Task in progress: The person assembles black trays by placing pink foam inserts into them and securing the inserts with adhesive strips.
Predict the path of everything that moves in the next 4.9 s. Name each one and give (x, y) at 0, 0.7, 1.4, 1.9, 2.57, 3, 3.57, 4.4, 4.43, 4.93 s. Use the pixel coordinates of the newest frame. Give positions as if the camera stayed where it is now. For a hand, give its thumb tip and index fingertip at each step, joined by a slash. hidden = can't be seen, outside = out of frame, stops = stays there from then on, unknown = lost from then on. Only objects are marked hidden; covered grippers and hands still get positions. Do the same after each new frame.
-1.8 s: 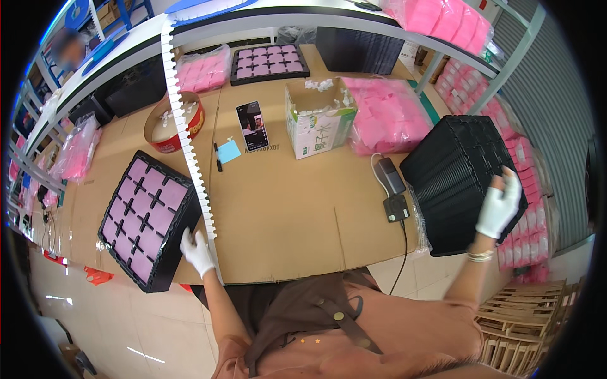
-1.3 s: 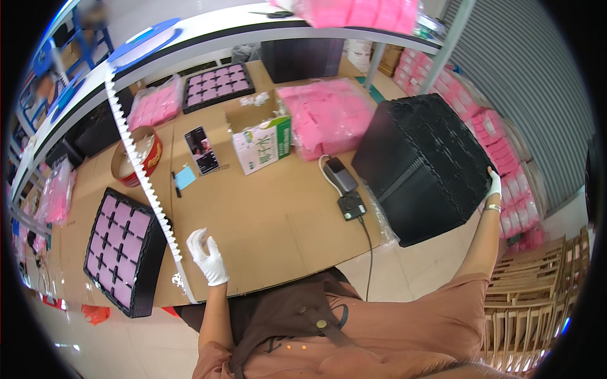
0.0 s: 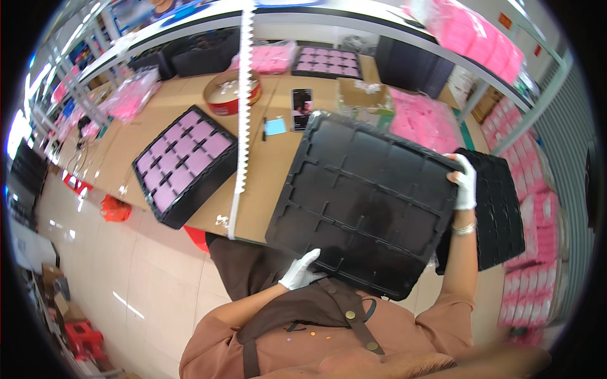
black plastic tray: (365, 204) (330, 201) (320, 193) stops
white strip of adhesive tabs: (244, 123) (252, 104) (201, 131) (187, 127) (253, 124) (245, 131) (252, 129) (252, 140) (252, 139) (247, 140)
blue tape reel: (286, 2) (286, 2) outside outside (251, 13) (251, 13) hidden hidden hidden hidden
left hand: (319, 252)/(327, 249) (236, 185)/(231, 180) (172, 265)/(176, 263) (148, 310)/(145, 310) (196, 190)/(201, 183) (212, 196)/(214, 190) (232, 197)/(234, 192) (218, 205)/(224, 200) (220, 205)/(226, 200) (233, 207)/(240, 201)
right hand: (452, 176)/(447, 159) (377, 140)/(380, 140) outside outside (231, 209)/(230, 205) (246, 213)/(250, 210) (264, 187)/(267, 181) (284, 212)/(283, 210) (283, 216)/(283, 213) (257, 219)/(257, 215)

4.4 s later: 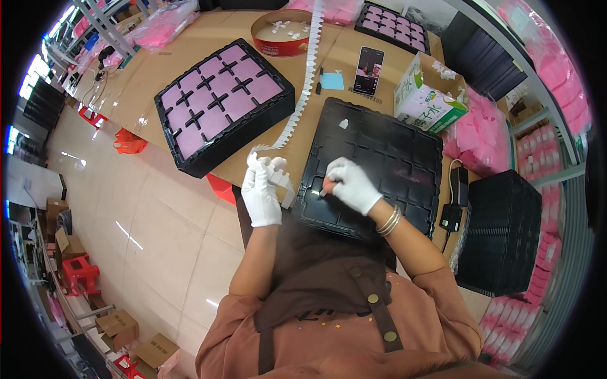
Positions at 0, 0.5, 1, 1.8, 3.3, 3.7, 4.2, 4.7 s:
small white adhesive tab: hidden hidden (371, 170) (426, 153) stops
left hand: (260, 163)/(267, 158) (276, 168)/(284, 162) (283, 155)/(290, 154) (311, 163)/(319, 161) (297, 189)/(304, 188) stops
right hand: (329, 187)/(330, 184) (302, 188)/(302, 182) (380, 168)/(380, 167) (333, 188)/(333, 185) (433, 164)/(430, 163) (427, 155)/(426, 154) stops

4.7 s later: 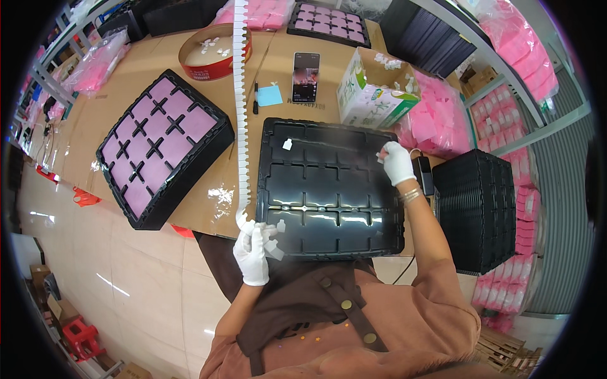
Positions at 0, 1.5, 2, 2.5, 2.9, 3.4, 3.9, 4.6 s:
white strip of adhesive tabs: (242, 114) (228, 144) (225, 149) (229, 148) (231, 144) (232, 139) (242, 102) (272, 95)
left hand: (256, 229)/(262, 225) (258, 237)/(266, 237) (262, 238)/(268, 236) (259, 239)/(264, 234) (257, 239)/(263, 236) (251, 241)/(256, 236) (239, 248)/(237, 243) (366, 142)/(405, 170)
right hand: (384, 154)/(386, 155) (292, 219)/(292, 216) (291, 222)/(290, 220) (288, 222)/(289, 221) (285, 222)/(287, 221) (356, 148)/(355, 148) (425, 104)/(425, 99) (437, 161)/(436, 158)

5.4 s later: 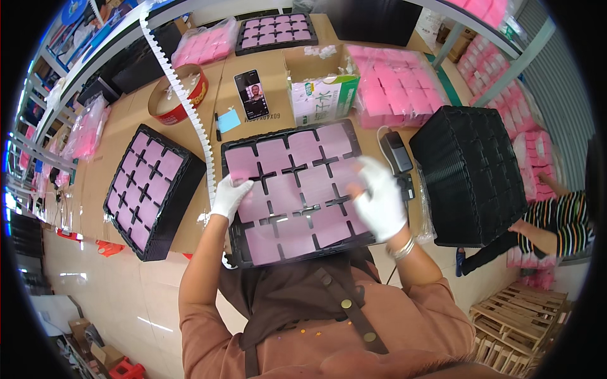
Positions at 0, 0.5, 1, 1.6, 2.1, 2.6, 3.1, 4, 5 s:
black plastic tray: (299, 192) (299, 192) (299, 192) (299, 192) (299, 192) (279, 183) (143, 188) stops
white strip of adhesive tabs: (196, 123) (196, 123) (196, 123) (196, 123) (196, 123) (196, 123) (196, 129) (170, 164) (166, 174)
pink foam insert: (297, 192) (299, 191) (303, 192) (298, 192) (298, 189) (278, 183) (142, 189) stops
left hand: (253, 180)/(251, 174) (242, 170)/(232, 160) (292, 180)/(280, 156) (265, 226)/(260, 195) (252, 250)/(247, 231) (226, 244)/(211, 235) (133, 247)/(130, 248) (219, 211)/(206, 203) (205, 220)/(209, 215)
right hand: (351, 192)/(358, 174) (371, 165)/(372, 157) (339, 138)/(332, 136) (353, 165)/(351, 167) (352, 211)/(356, 211) (379, 167)/(373, 165) (214, 143)/(219, 128) (185, 115)/(185, 111) (229, 232)/(231, 231)

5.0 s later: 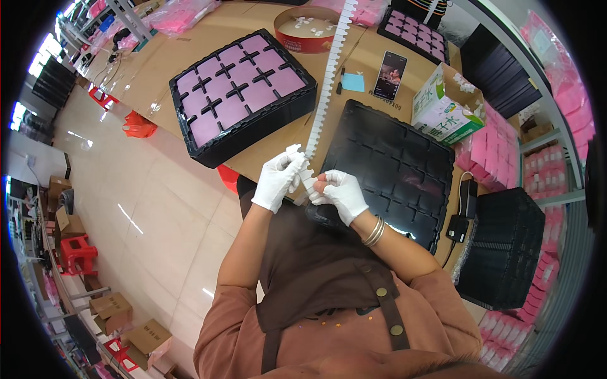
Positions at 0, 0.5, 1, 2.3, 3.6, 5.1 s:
white strip of adhesive tabs: (326, 90) (327, 87) (321, 87) (328, 77) (326, 76) (314, 76)
left hand: (301, 158)/(304, 155) (282, 152)/(287, 152) (292, 154)/(297, 155) (278, 159)/(284, 161) (259, 150)/(270, 155) (277, 158)/(287, 161)
right hand: (315, 183)/(315, 182) (361, 134)/(361, 134) (318, 172)/(317, 164) (369, 132)/(370, 130) (288, 177)/(287, 176) (345, 125)/(346, 122)

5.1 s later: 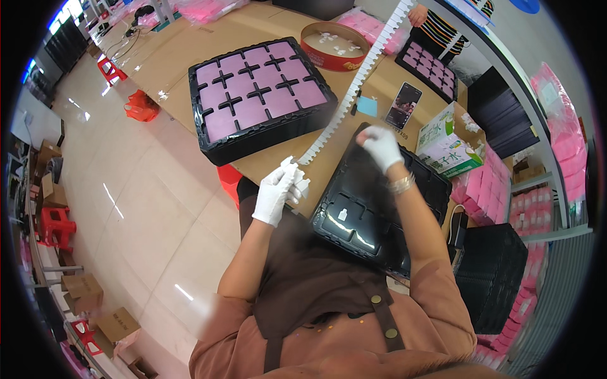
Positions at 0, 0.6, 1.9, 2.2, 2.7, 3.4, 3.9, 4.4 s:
white strip of adhesive tabs: (351, 95) (349, 109) (349, 138) (346, 140) (333, 123) (352, 114) (342, 126) (336, 131)
left hand: (292, 167)/(300, 171) (312, 174)/(316, 176) (313, 205)/(318, 210) (300, 226)/(301, 229) (292, 226)/(291, 220) (318, 212)/(318, 205) (323, 214)/(325, 208) (324, 214)/(327, 209)
right hand: (358, 145)/(359, 142) (369, 200)/(370, 202) (409, 238)/(410, 237) (414, 251)/(416, 249) (431, 235)/(431, 235) (433, 196)/(433, 195) (386, 210)/(384, 209) (348, 212)/(349, 211)

